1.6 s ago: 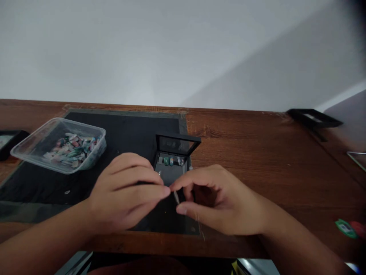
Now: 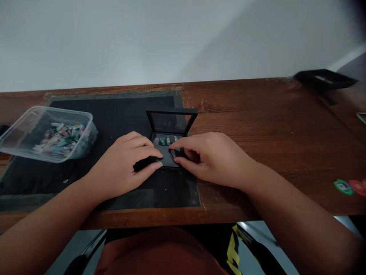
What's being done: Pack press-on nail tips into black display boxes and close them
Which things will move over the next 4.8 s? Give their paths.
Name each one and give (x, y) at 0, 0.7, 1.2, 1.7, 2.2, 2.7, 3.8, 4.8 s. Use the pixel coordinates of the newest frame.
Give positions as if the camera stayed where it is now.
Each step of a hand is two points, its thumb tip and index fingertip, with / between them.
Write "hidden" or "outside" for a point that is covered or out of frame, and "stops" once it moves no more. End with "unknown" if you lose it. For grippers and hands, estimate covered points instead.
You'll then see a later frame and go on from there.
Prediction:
dark press-on nail tip with white ring pattern: (173, 154) (169, 156) (167, 158) (165, 160) (166, 158) (169, 157) (167, 156) (172, 157)
left hand: (159, 163)/(161, 159) (155, 159)/(166, 161) (157, 162)/(162, 163) (157, 160)/(163, 154) (157, 161)/(159, 164) (161, 162)/(165, 154) (160, 161)/(159, 158) (154, 160)/(152, 154)
right hand: (178, 157)/(169, 150) (171, 161)/(167, 154) unknown

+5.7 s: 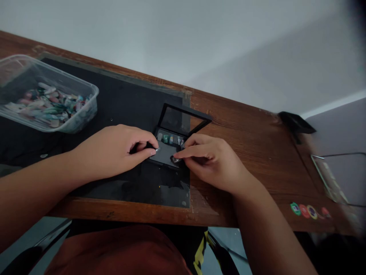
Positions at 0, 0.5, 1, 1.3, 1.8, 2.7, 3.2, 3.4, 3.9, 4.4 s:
dark press-on nail tip with white ring pattern: (175, 159) (177, 158) (169, 157) (166, 156) (161, 153) (159, 150) stops
left hand: (154, 150)/(154, 150) (154, 156)/(150, 157) (154, 153)/(149, 151) (156, 155)/(154, 152) (154, 147)/(152, 147) (105, 95)/(78, 113) (67, 103)/(65, 95) (63, 95)/(63, 88) (47, 69)/(55, 60) (196, 151)/(196, 134)
right hand: (186, 155)/(172, 158) (187, 167)/(180, 171) (175, 168)/(169, 167) (166, 175)/(165, 165) (165, 178)/(161, 158) (170, 167)/(159, 149) (179, 157)/(171, 128) (186, 149)/(180, 121) (185, 144)/(178, 131) (180, 166)/(178, 151)

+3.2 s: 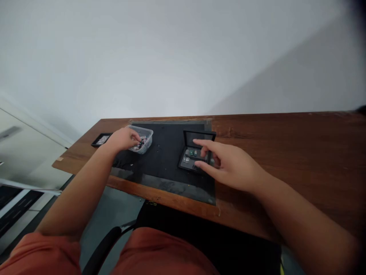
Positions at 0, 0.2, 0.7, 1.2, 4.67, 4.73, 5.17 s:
teal green press-on nail tip: hidden hidden hidden (197, 152) (198, 164) stops
left hand: (141, 141)/(141, 138) (140, 137)/(140, 135) (143, 129)/(143, 126) (201, 151)/(204, 144) unknown
right hand: (199, 161)/(192, 144) (202, 155)/(198, 140) (202, 153)/(199, 147) (198, 165)/(198, 158) (205, 167)/(197, 166) (206, 166)/(197, 166) (202, 163)/(200, 163)

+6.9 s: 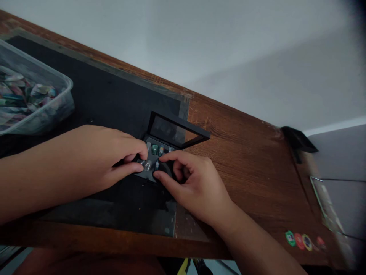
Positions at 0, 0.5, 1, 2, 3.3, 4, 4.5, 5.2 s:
lilac marbled press-on nail tip: hidden hidden hidden hidden hidden (52, 82) (137, 155) (149, 179)
right hand: (158, 172)/(157, 163) (155, 173)/(153, 165) (172, 169)/(159, 166) (166, 170)/(155, 172) (163, 175)/(153, 174) (163, 172)/(153, 176) (154, 175)/(156, 166) (154, 184)/(151, 183)

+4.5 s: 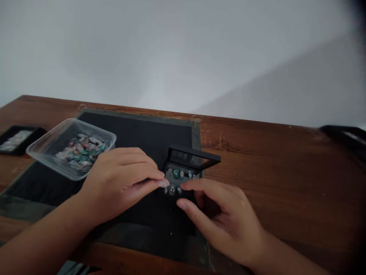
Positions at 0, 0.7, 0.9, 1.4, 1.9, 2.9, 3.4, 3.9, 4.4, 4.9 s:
lilac marbled press-on nail tip: (164, 183) (177, 203) (179, 204) (188, 219) (191, 191) (186, 191) (186, 194) (188, 192) (187, 193) hidden
left hand: (165, 176)/(164, 180) (176, 189)/(170, 197) (176, 189)/(175, 196) (186, 195)/(180, 195) (171, 193)/(169, 183) (172, 189)/(171, 187) (172, 189)/(168, 186) (171, 187)/(172, 182) (95, 127)/(92, 129) (99, 149)/(101, 143)
right hand: (180, 199)/(180, 191) (181, 207)/(179, 206) (186, 206)/(181, 208) (192, 215)/(194, 228) (195, 196)/(196, 204) (188, 198)/(186, 202) (188, 203)/(189, 208) (193, 200)/(194, 209) (192, 207)/(188, 210) (183, 199)/(184, 207)

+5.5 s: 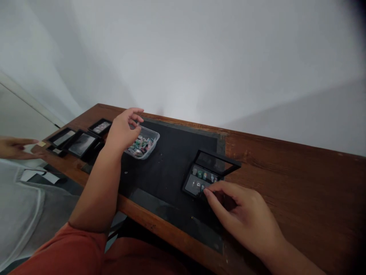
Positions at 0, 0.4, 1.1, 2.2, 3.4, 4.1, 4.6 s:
mauve pink press-on nail tip: hidden hidden (206, 189) hidden hidden (213, 199) (208, 202)
left hand: (141, 129)/(144, 113) (182, 158)/(184, 130) (208, 190)/(213, 173) (208, 198)/(215, 181) (212, 198)/(212, 184) (189, 192)/(186, 186) (190, 196)/(191, 191)
right hand: (207, 190)/(206, 197) (207, 193)/(206, 198) (207, 193)/(206, 180) (211, 193)/(213, 205) (210, 195)/(214, 208) (216, 195)/(226, 201) (217, 210)/(209, 210)

